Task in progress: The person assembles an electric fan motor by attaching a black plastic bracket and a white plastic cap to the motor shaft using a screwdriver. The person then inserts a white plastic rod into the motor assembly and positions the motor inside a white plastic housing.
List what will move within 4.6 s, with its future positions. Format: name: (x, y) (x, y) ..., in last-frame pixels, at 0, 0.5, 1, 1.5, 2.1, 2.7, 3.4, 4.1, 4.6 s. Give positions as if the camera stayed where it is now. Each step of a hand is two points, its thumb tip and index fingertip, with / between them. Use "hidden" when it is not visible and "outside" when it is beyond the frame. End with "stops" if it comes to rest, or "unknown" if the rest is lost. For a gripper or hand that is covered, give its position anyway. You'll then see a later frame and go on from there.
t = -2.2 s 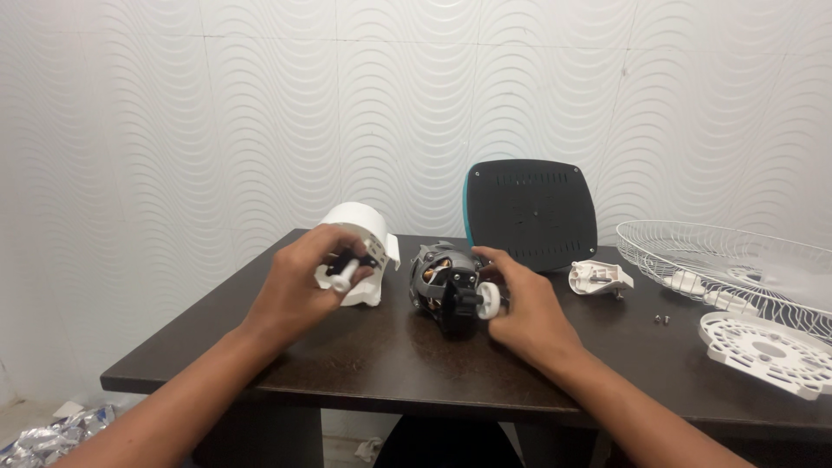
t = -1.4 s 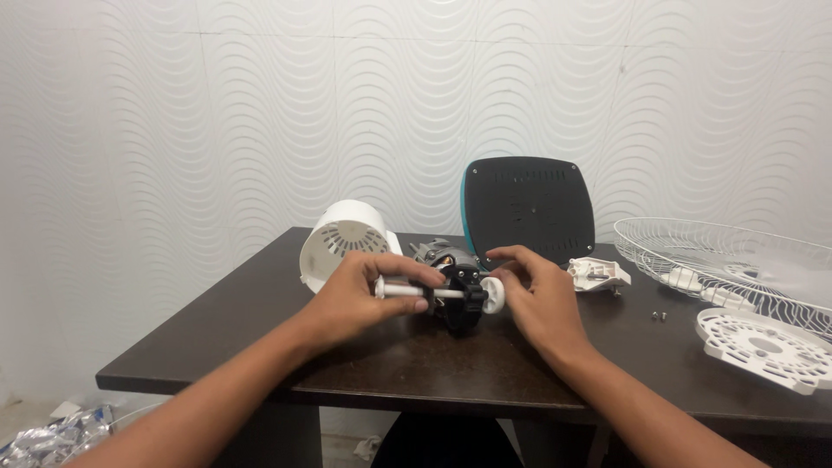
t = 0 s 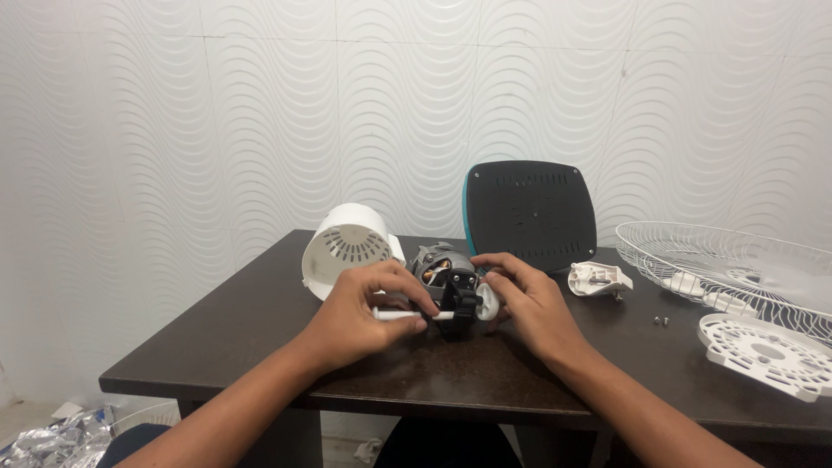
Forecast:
metal electric fan motor: (446, 279) (449, 278) (451, 281) (447, 285) (450, 286) (450, 286) (463, 280) (466, 280) (454, 281)
white plastic motor housing: (350, 247) (350, 247) (350, 247) (350, 247) (350, 247) (350, 247) (350, 247) (350, 247) (262, 250)
white plastic rod with black bracket: (413, 315) (417, 305) (430, 311) (338, 233) (467, 280) (475, 274) (516, 280) (521, 335) (520, 337)
left hand: (423, 328)/(434, 313) (429, 318)/(440, 303) (438, 323)/(449, 296) (355, 230)/(352, 214) (478, 276)/(467, 266) (465, 257)/(462, 262) (478, 308)/(483, 261) (495, 306)/(490, 248) (284, 239)/(233, 210)
right hand: (492, 274)/(472, 265) (480, 282)/(475, 269) (495, 269)/(475, 267) (494, 270)/(478, 266) (485, 277)/(497, 249) (481, 280)/(484, 246) (534, 281)/(531, 270) (521, 313)/(520, 305) (519, 314)/(518, 308)

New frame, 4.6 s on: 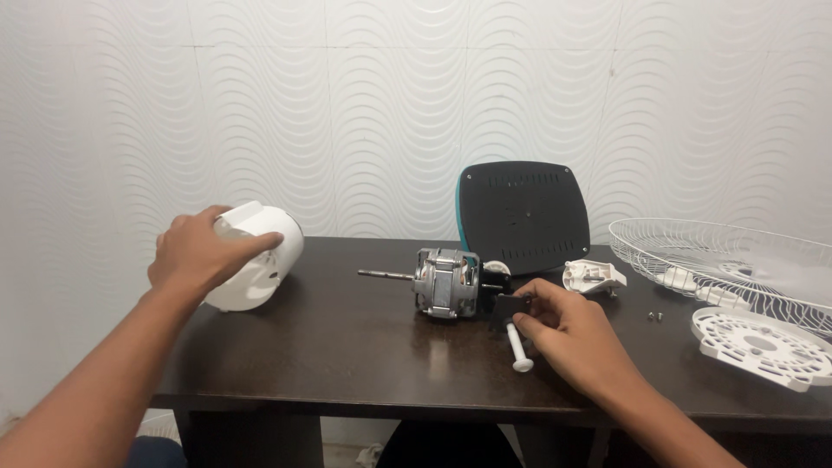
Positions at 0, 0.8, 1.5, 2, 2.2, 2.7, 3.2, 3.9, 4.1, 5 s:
white plastic motor housing: (256, 255) (286, 257) (299, 256) stops
white plastic rod with black bracket: (515, 335) (515, 336) (515, 333) (509, 326) (512, 327) (507, 315) (506, 311) (506, 311) (508, 311) (506, 303)
left hand: (278, 243)/(226, 215) (221, 200)/(217, 245) (462, 309)/(458, 234) (466, 311)/(462, 247) (466, 311)/(462, 250) (468, 316)/(463, 253) (469, 314)/(463, 252) (478, 308)/(458, 253) stops
right hand: (514, 312)/(513, 307) (513, 313)/(511, 306) (511, 313)/(510, 306) (510, 309)/(511, 301) (511, 305)/(505, 299) (510, 298)/(520, 278) (504, 295)/(513, 277) (505, 293)/(508, 271) (503, 293)/(503, 270) (489, 317)/(499, 257)

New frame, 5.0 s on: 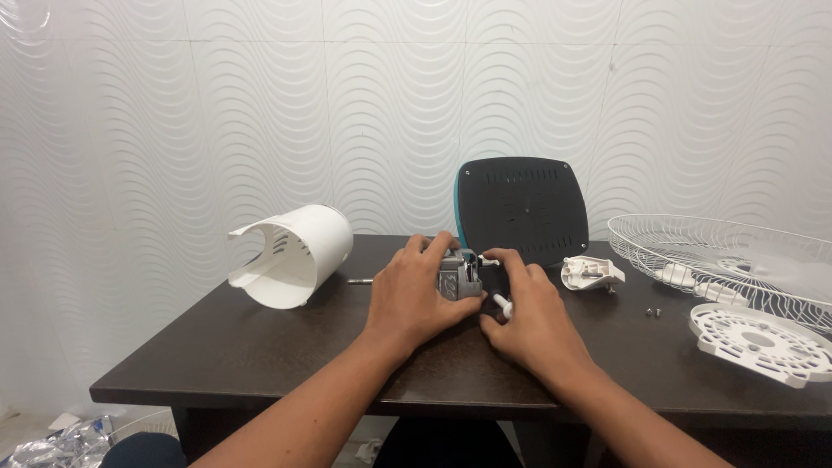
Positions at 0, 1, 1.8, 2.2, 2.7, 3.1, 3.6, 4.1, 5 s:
metal electric fan motor: (454, 276) (450, 278) (447, 284) (441, 290) (440, 289) (440, 289) (442, 287) (438, 288) (434, 292)
white plastic motor housing: (294, 255) (294, 255) (294, 255) (294, 255) (294, 265) (294, 235) (314, 269) stops
white plastic rod with black bracket: (502, 303) (499, 309) (464, 327) (420, 324) (419, 324) (419, 324) (421, 322) (391, 311) (377, 301)
left hand: (478, 303)/(455, 251) (467, 307)/(455, 248) (444, 322)/(455, 260) (415, 324)/(460, 251) (298, 265)/(360, 241) (260, 212)/(278, 191) (284, 281)/(272, 235) (272, 285)/(262, 230) (273, 285)/(266, 230)
right hand: (485, 316)/(495, 257) (483, 317)/(497, 266) (496, 304)/(489, 256) (474, 333)/(460, 258) (483, 334)/(471, 252) (493, 334)/(472, 253) (473, 340)/(463, 253) (445, 345)/(442, 256) (420, 251)/(466, 270)

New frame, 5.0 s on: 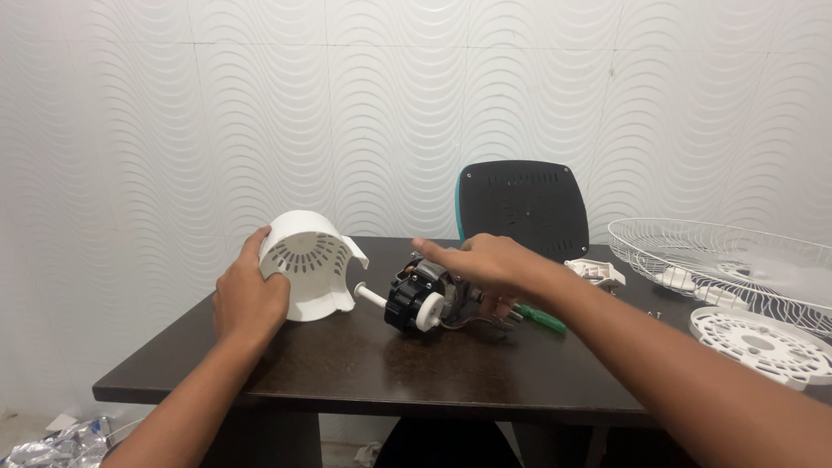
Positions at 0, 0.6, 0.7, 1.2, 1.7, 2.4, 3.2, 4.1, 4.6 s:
metal electric fan motor: (432, 290) (431, 288) (430, 291) (419, 243) (394, 233) (411, 231) (406, 233) (407, 239) (406, 248)
white plastic motor housing: (308, 265) (316, 264) (317, 266) (323, 261) (346, 252) (352, 252) (332, 239) (347, 250) (348, 249)
white plastic rod with black bracket: (376, 299) (374, 307) (373, 306) (359, 276) (328, 251) (340, 239) (350, 247) hidden hidden
left hand: (272, 284)/(265, 229) (297, 277)/(263, 240) (300, 274)/(268, 235) (291, 271)/(264, 223) (336, 270)/(347, 242) (337, 263)/(336, 224) (337, 257)/(298, 208) (367, 277)/(325, 230) (353, 255)/(334, 224)
right hand: (418, 249)/(464, 268) (411, 269)/(438, 278) (412, 270)/(442, 272) (397, 265)/(434, 217) (370, 286)/(415, 211) (381, 275)/(433, 200) (391, 285)/(398, 222) (385, 282)/(407, 220) (377, 293)/(410, 225)

